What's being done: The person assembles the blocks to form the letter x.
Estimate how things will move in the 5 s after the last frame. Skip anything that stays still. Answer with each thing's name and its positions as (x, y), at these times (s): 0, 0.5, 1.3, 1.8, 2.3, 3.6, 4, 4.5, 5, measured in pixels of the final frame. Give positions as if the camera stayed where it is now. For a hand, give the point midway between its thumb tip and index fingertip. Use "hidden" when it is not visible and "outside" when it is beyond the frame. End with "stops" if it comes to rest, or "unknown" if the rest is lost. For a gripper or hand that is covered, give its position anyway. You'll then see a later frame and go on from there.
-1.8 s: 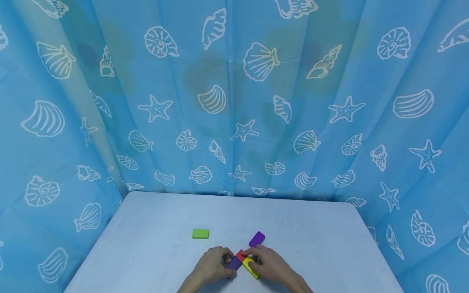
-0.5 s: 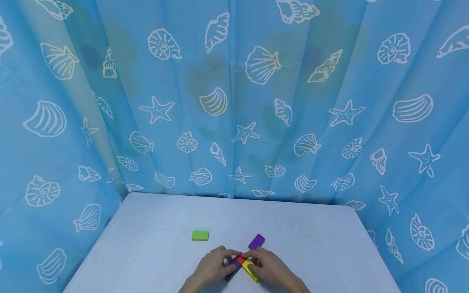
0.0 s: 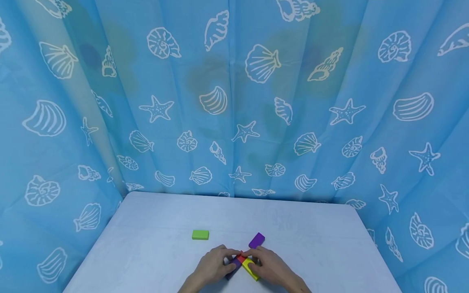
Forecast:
right hand: (248, 256) (247, 256) (247, 256) (247, 256) (247, 256) (255, 241) (260, 239) stops

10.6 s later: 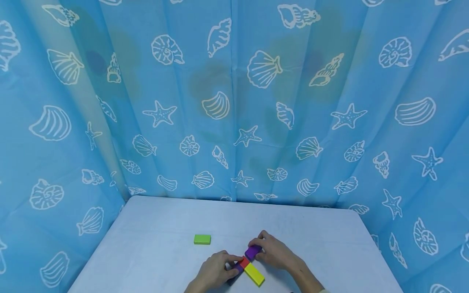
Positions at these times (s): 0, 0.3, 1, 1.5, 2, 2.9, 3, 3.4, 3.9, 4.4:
right hand: (254, 248) (254, 248) (253, 250) (253, 250) (252, 251) (253, 251) (252, 251) (252, 251) (252, 251) (251, 258)

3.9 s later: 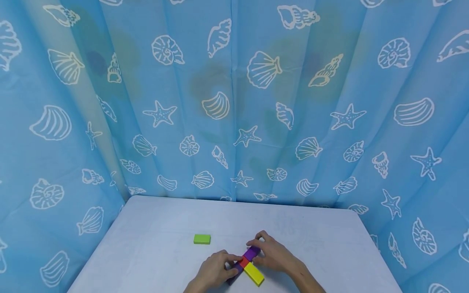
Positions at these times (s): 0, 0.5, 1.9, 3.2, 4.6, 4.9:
left hand: (244, 260) (244, 260) (243, 257) (216, 233) (207, 235) (207, 235)

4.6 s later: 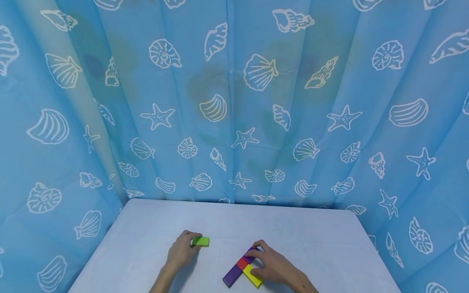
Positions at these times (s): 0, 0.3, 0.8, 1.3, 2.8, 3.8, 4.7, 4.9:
green rectangular block: (201, 242) (201, 242) (201, 242) (202, 242) (205, 244) (207, 245) (211, 247) (212, 247)
left hand: (206, 237) (206, 238) (206, 237) (206, 238) (210, 240) (212, 241) (216, 243) (217, 243)

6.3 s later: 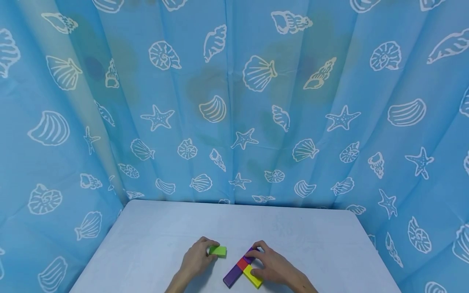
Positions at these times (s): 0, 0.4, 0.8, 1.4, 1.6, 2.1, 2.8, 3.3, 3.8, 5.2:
green rectangular block: (218, 251) (220, 253) (222, 253) (224, 255) (225, 256) (226, 256) (228, 258) (228, 258) (229, 258) hidden
left hand: (222, 247) (224, 249) (226, 249) (228, 250) (229, 250) (231, 251) stops

